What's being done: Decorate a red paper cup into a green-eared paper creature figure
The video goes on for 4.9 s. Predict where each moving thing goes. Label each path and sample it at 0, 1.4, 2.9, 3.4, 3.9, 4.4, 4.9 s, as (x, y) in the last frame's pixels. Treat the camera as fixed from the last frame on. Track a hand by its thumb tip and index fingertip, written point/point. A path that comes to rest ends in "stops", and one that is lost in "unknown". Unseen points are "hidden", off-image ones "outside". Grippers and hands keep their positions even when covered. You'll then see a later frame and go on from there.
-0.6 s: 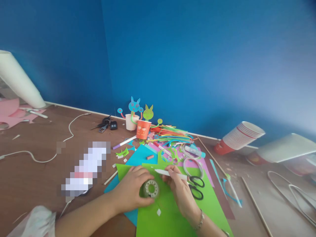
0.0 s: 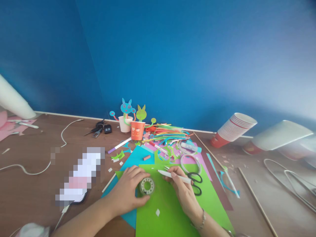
small clear tape roll: (147, 186) (150, 189) (149, 175) (148, 177) (147, 181) (146, 182) (144, 182)
white marker pen: (175, 176) (173, 177) (174, 179) (174, 178) (168, 178) (158, 196) (154, 207)
right hand: (172, 172)/(168, 175) (169, 172)/(165, 176) (170, 175)/(165, 180) (170, 174)/(165, 176) (162, 175)/(164, 181) (152, 190)/(151, 192) (145, 196)/(149, 198)

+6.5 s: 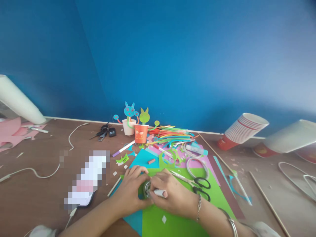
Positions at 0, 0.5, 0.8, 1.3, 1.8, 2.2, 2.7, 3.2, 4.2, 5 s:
small clear tape roll: (148, 189) (149, 190) (151, 191) (145, 172) (142, 165) stops
white marker pen: (159, 193) (164, 194) (182, 173) (187, 175) (189, 172) (194, 173) (195, 192) (196, 196) (195, 197) (193, 195)
large green paper sheet: (180, 204) (180, 204) (180, 204) (180, 204) (180, 212) (179, 208) (180, 204) stops
left hand: (150, 198)/(151, 186) (149, 199)/(152, 183) (149, 200)/(152, 183) (143, 174)/(142, 160) (169, 228)/(177, 215) (177, 235)/(178, 205) (170, 229)/(174, 201) (169, 229)/(172, 205) (169, 224)/(172, 202) (169, 225)/(173, 203)
right hand: (153, 192)/(154, 194) (157, 190)/(157, 193) (181, 167)/(177, 170) (187, 170)/(184, 171) (190, 168)/(185, 167) (194, 167)/(192, 170) (189, 181)/(186, 191) (184, 189)/(190, 196) stops

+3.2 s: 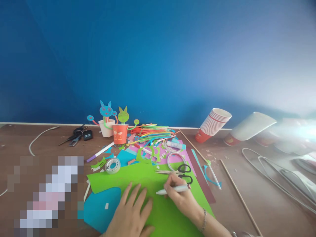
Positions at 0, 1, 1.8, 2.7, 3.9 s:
white marker pen: (173, 190) (173, 191) (172, 190) (171, 186) (171, 183)
right hand: (163, 184)/(168, 191) (165, 187)/(169, 193) (163, 185)/(168, 192) (163, 181)/(168, 189) (163, 177)/(168, 185)

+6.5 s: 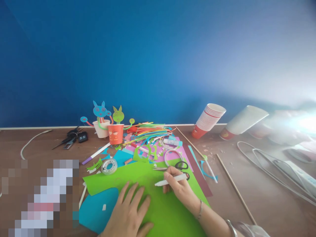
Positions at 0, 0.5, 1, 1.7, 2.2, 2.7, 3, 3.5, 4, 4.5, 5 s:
white marker pen: (171, 180) (172, 185) (171, 186) (170, 186) (170, 185) (170, 184) (171, 185) (171, 186) (172, 185) (178, 176) (182, 173)
large green paper sheet: (156, 198) (156, 198) (156, 198) (156, 198) (156, 198) (156, 198) (156, 198) (156, 198) (156, 198) (159, 202) (161, 202)
left hand: (148, 219)/(150, 197) (149, 219)/(152, 196) (148, 218)/(152, 197) (148, 219)/(152, 196) (148, 219)/(152, 197) (148, 220)/(151, 196) (148, 219)/(151, 197) (148, 219)/(152, 197) (148, 220)/(152, 197) (150, 214)/(152, 199) (146, 210)/(153, 192)
right hand: (163, 174)/(167, 182) (160, 184)/(164, 186) (160, 184)/(165, 188) (159, 185)/(165, 189) (159, 181)/(165, 186) (159, 180)/(165, 185) (161, 181)/(166, 186) (162, 183)/(167, 187) (161, 183)/(166, 187) (167, 170)/(173, 178) (172, 165)/(175, 173)

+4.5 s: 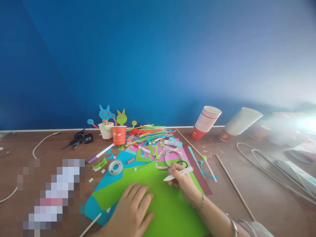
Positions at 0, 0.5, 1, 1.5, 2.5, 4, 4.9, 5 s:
white marker pen: (178, 174) (181, 171) (177, 174) (153, 177) (152, 181) (150, 176) stops
left hand: (152, 209)/(154, 195) (148, 207)/(155, 189) (122, 189)/(135, 188) (124, 186)/(135, 190) (126, 184)/(133, 188) stops
right hand: (168, 168)/(173, 176) (172, 163)/(175, 171) (165, 167)/(169, 173) (143, 175)/(149, 178) (143, 181)/(148, 185) (141, 176)/(147, 178) (142, 176)/(148, 178) (143, 176)/(149, 178)

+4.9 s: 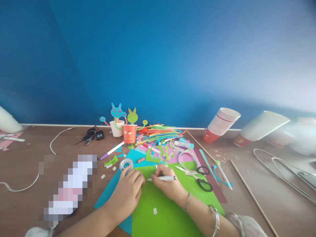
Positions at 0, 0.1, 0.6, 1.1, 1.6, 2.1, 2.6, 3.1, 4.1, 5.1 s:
right hand: (153, 177)/(159, 179) (154, 177)/(160, 180) (156, 179)/(161, 181) (157, 182)/(162, 183) (156, 182)/(160, 183) (154, 182)/(160, 184) (153, 178)/(159, 181) stops

